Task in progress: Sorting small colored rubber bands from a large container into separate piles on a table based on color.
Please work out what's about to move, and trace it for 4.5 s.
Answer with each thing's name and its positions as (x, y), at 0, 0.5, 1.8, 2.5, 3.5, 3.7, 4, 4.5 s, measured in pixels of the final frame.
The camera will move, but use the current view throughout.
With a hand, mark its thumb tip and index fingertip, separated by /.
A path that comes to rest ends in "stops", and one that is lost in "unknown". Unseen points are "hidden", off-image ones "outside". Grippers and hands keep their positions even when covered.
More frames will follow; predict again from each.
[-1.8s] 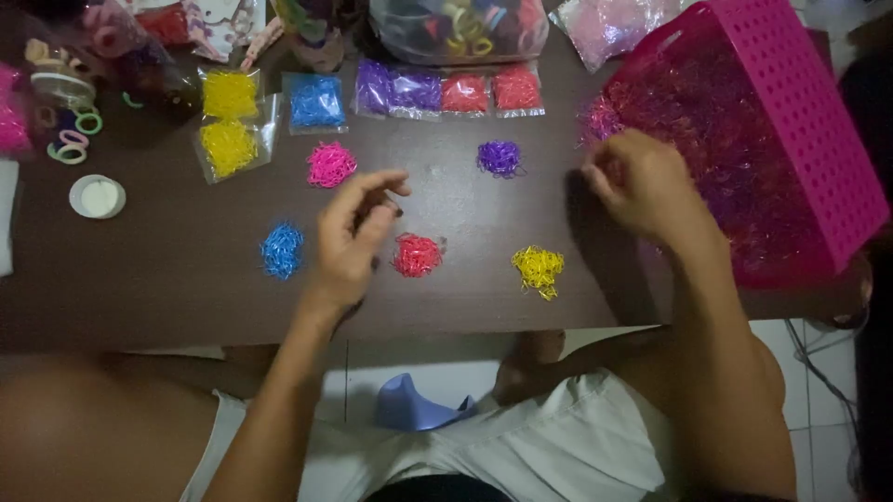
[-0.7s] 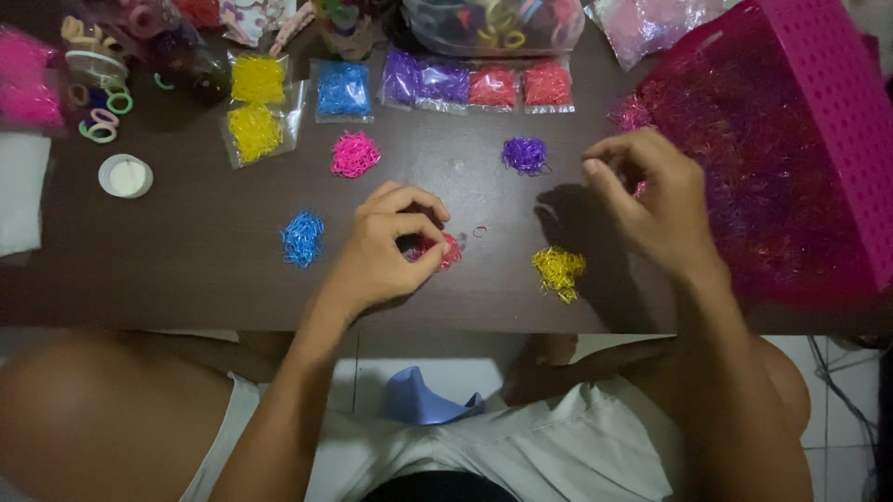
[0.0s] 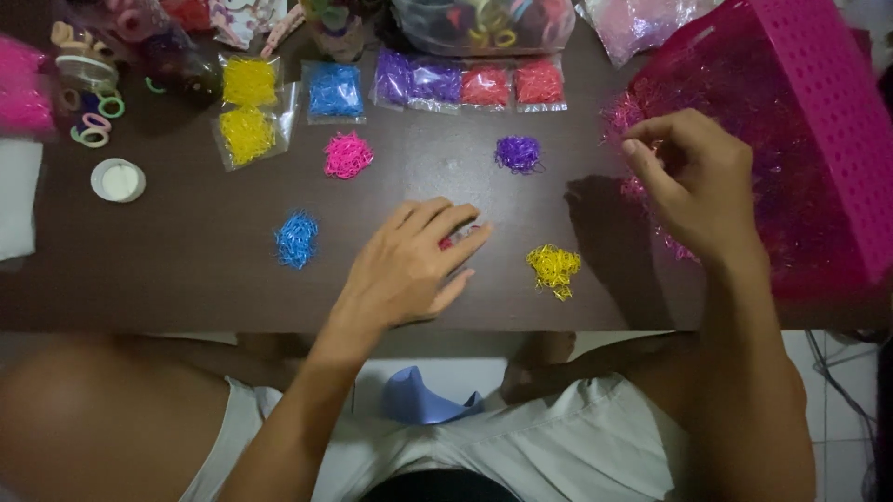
left hand: (469, 268)/(487, 230) (465, 259)/(471, 240) (474, 251)/(468, 234) (459, 245)/(469, 237) (463, 244)/(476, 222) (475, 248)/(484, 223) (499, 262)/(494, 241) (442, 239)/(441, 230)
right hand: (632, 146)/(628, 141) (680, 162)/(667, 150) (685, 186)/(665, 175) (715, 172)/(701, 147) (674, 163)/(668, 157) (581, 196)/(580, 186) (505, 258)/(493, 250) (517, 244)/(510, 239)

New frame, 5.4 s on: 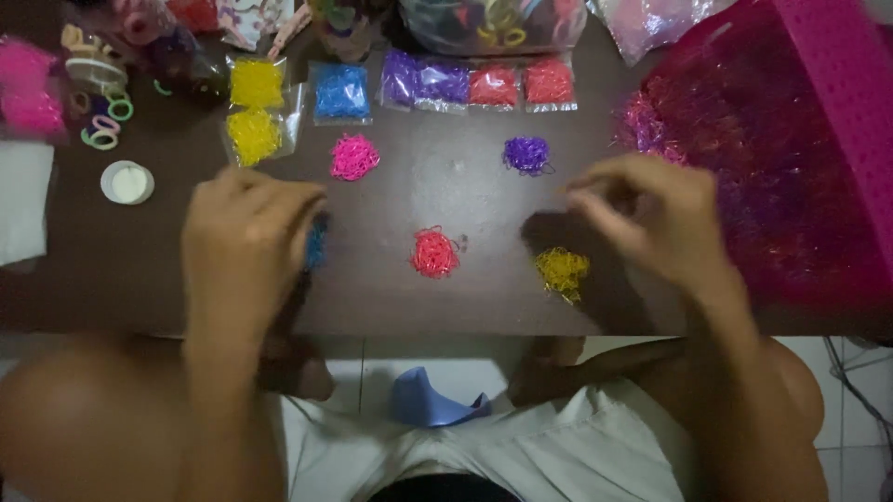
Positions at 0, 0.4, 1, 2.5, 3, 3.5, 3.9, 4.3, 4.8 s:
small purple rubber band: hidden hidden hidden (498, 234) (559, 164) hidden hidden hidden hidden
left hand: (314, 203)/(317, 199) (299, 221)/(300, 213) (302, 204)/(304, 188) (437, 217)/(443, 222) (359, 155)/(350, 144) (480, 268)/(479, 234) (477, 256)/(479, 237) stops
right hand: (578, 201)/(579, 186) (674, 154)/(670, 141) (615, 133)/(623, 123) (511, 237)/(507, 214) (571, 170)/(569, 159) (541, 166)/(544, 139) (509, 160)/(507, 146) (648, 125)/(642, 106) (658, 156)/(664, 142)

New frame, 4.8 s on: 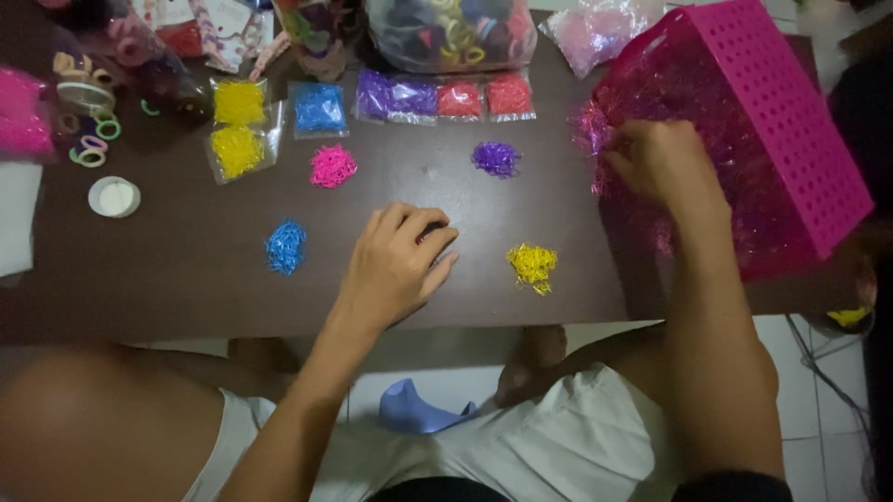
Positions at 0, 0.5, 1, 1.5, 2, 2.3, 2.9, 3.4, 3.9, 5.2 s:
pile of yellow rubber bands: (532, 265) (532, 265) (532, 265) (532, 265) (532, 265) (532, 265) (531, 264) (521, 249) (529, 254) (529, 254)
small yellow rubber band: hidden hidden (574, 183) (538, 233) (526, 221) hidden hidden hidden hidden hidden
left hand: (453, 250)/(451, 234) (454, 253)/(450, 232) (453, 250)/(449, 234) (454, 249)/(449, 238) (456, 252)/(454, 222) (408, 217)/(435, 204) (415, 215)/(431, 203) (416, 220)/(429, 207) (453, 257)/(446, 231) (409, 383)/(405, 373)
right hand: (612, 158)/(617, 145) (620, 150)/(614, 137) (586, 187)/(578, 175) (548, 235)/(536, 221) (544, 226)/(528, 215) (553, 267)/(531, 242) (514, 323)/(515, 234) (486, 260)/(502, 234) (661, 186)/(637, 172) (667, 174)/(643, 165)

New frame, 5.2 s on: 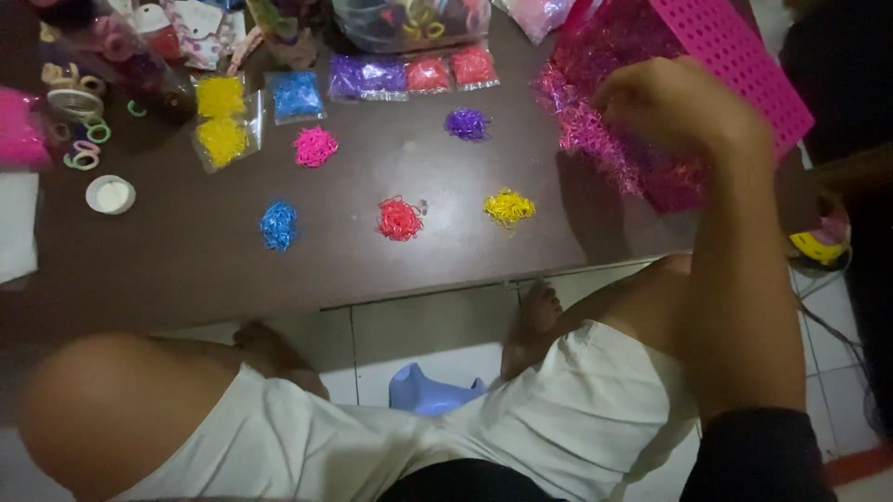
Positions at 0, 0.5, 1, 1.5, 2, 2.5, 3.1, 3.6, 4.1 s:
small red rubber band: hidden hidden hidden hidden (583, 168) (426, 181) (391, 202) hidden hidden
left hand: (407, 338)/(402, 330) (392, 354)/(391, 334) (396, 351)/(395, 349) (394, 346)/(393, 351) (399, 341)/(393, 349) (404, 242)/(404, 223) (389, 211)/(388, 213) (369, 194)/(368, 195) (391, 219)/(384, 221)
right hand: (615, 109)/(595, 107) (610, 154)/(614, 167) (629, 205)/(604, 196) (618, 196)/(603, 190) (595, 172)/(593, 173) (424, 173)/(424, 171) (401, 196)/(400, 192) (401, 187)/(389, 180) (397, 216)/(386, 209)

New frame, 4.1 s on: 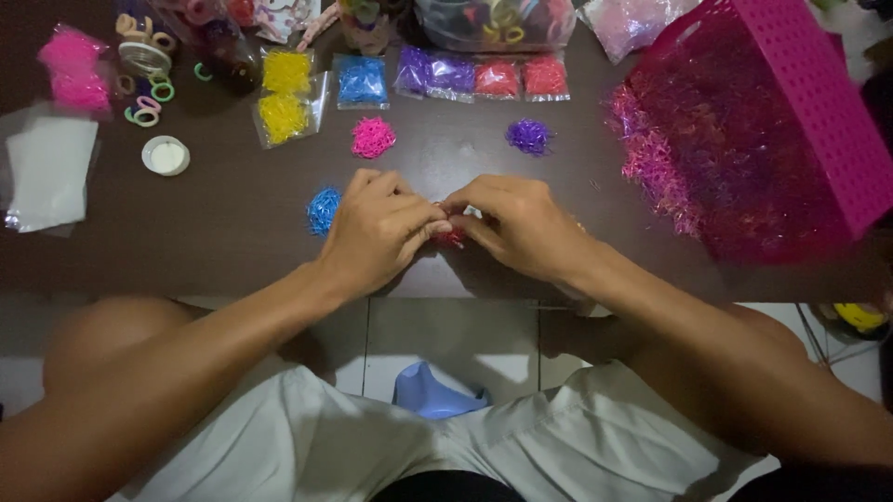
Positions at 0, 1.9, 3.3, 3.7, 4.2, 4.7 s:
small blue rubber band: hidden hidden hidden hidden (515, 221) (464, 220)
left hand: (449, 221)/(441, 221) (466, 294)/(481, 221) (469, 302)/(478, 226) (469, 302)/(481, 225) (483, 268)/(484, 230) (462, 228)/(458, 222)
right hand: (456, 220)/(446, 211) (815, 142)/(794, 125) (699, 199)/(691, 200) (675, 175)/(667, 171) (522, 212)/(519, 208) (463, 228)/(467, 213)

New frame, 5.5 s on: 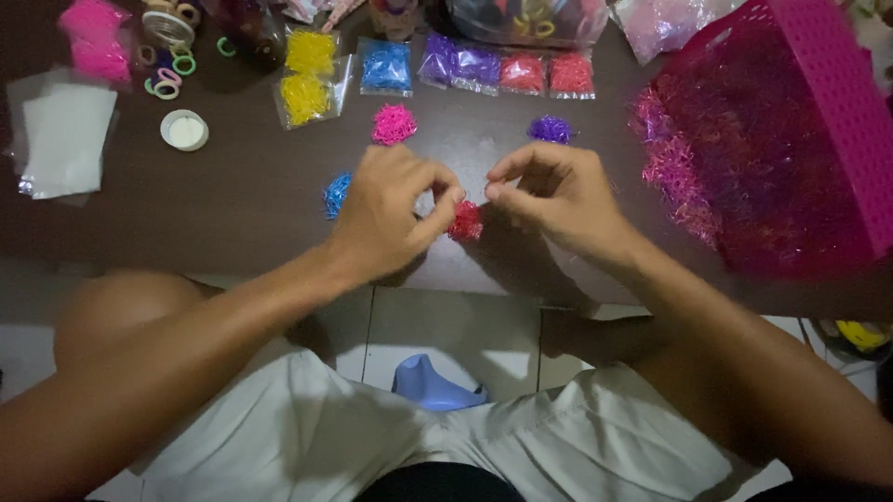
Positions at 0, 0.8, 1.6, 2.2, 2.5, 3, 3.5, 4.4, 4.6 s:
left hand: (459, 189)/(451, 196) (349, 184)/(328, 189) (355, 185)/(352, 166) (365, 185)/(361, 167) (371, 190)/(368, 173) (387, 199)/(384, 180) (482, 248)/(485, 219) (409, 122)/(410, 108) (403, 123)/(410, 103)
right hand: (494, 196)/(495, 179) (697, 148)/(679, 139) (651, 165)/(651, 172) (641, 170)/(632, 158) (626, 175)/(624, 156) (603, 198)/(625, 185) (495, 243)/(483, 231) (481, 258)/(486, 251) (484, 251)/(489, 247)

